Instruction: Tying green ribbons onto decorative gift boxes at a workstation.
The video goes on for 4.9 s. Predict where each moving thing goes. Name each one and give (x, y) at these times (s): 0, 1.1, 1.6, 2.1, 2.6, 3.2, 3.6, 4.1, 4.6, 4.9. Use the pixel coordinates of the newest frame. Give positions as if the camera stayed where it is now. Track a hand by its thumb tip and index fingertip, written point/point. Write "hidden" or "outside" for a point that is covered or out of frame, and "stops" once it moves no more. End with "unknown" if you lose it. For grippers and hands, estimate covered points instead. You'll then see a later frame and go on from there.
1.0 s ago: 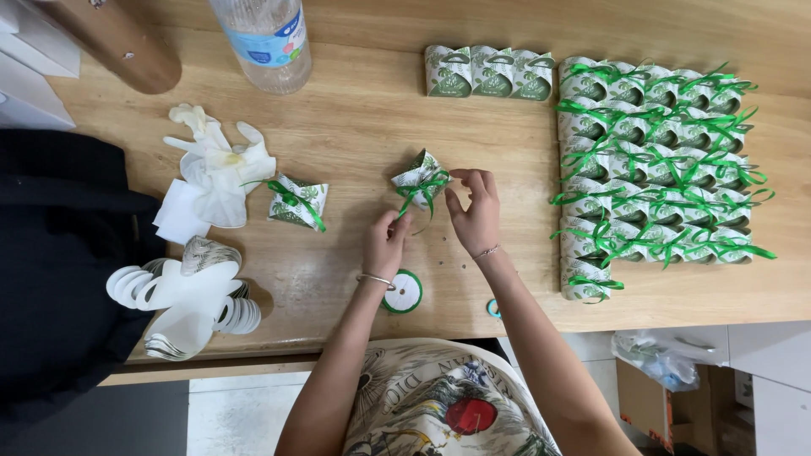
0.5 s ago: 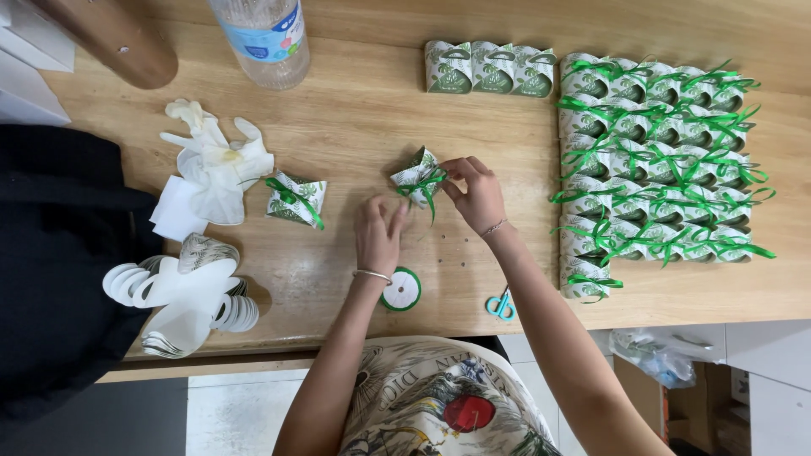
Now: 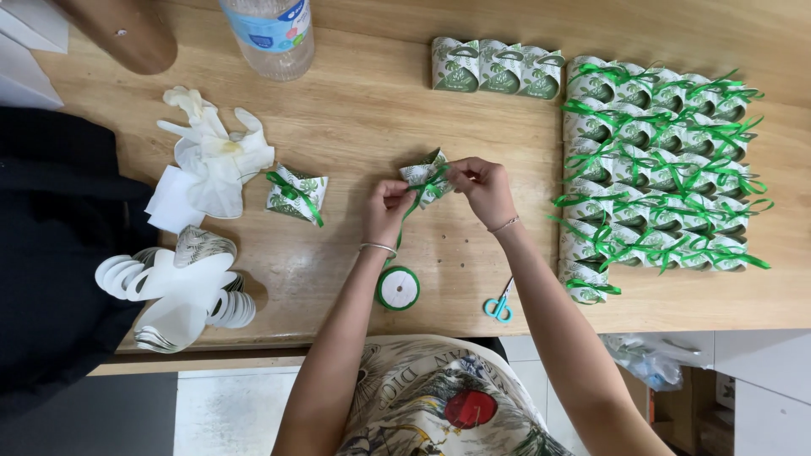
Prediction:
green and white patterned gift box: (426, 177) (435, 173) (441, 167) (441, 168) (450, 168) (451, 169) (446, 170) (452, 173) (451, 181) (446, 178)
green satin ribbon: (422, 189) (437, 176) (438, 218) (420, 221) (445, 201) (449, 204) (440, 207) (435, 208) (443, 198) (436, 192)
left hand: (414, 194)/(406, 187) (433, 194)/(427, 174) (425, 181)/(421, 175) (399, 288)/(394, 275) (448, 187)/(440, 179) (437, 178)/(432, 177) (429, 191)/(420, 186) (421, 206)/(422, 206) (420, 207)/(412, 209) (403, 201)/(394, 203)
right hand: (450, 172)/(448, 172) (444, 166)/(444, 165) (445, 324)/(444, 307) (447, 190)/(454, 194) (458, 187)/(460, 192) (466, 180)/(468, 183) (472, 194)/(470, 181) (466, 192)/(461, 199) (500, 182)/(493, 187) (489, 188)/(479, 190)

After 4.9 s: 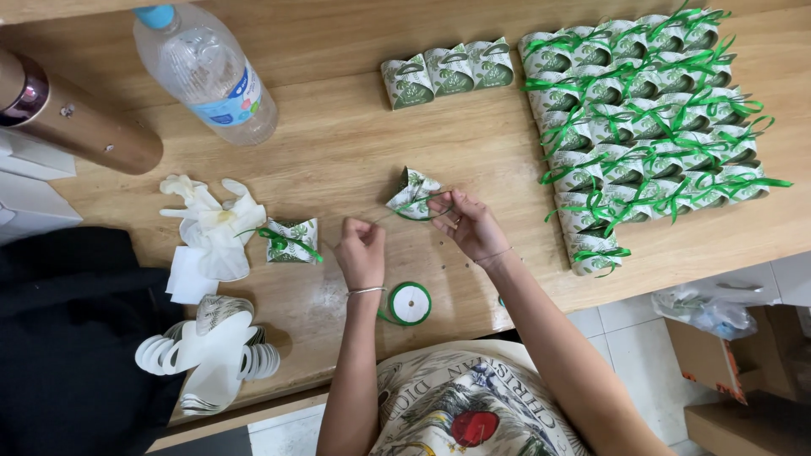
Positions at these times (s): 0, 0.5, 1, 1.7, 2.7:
green and white patterned gift box: (413, 194) (393, 202) stops
green satin ribbon: (408, 209) (384, 224) (382, 226) (376, 225) (395, 221)
left hand: (380, 225)/(372, 229) (356, 219)/(364, 211) (356, 227)/(368, 233) (361, 237)/(372, 231) (393, 234)/(392, 225)
right hand: (457, 192)/(447, 196) (438, 205)/(425, 204) (438, 193)/(428, 197) (438, 197)/(429, 201) (404, 218)/(396, 214)

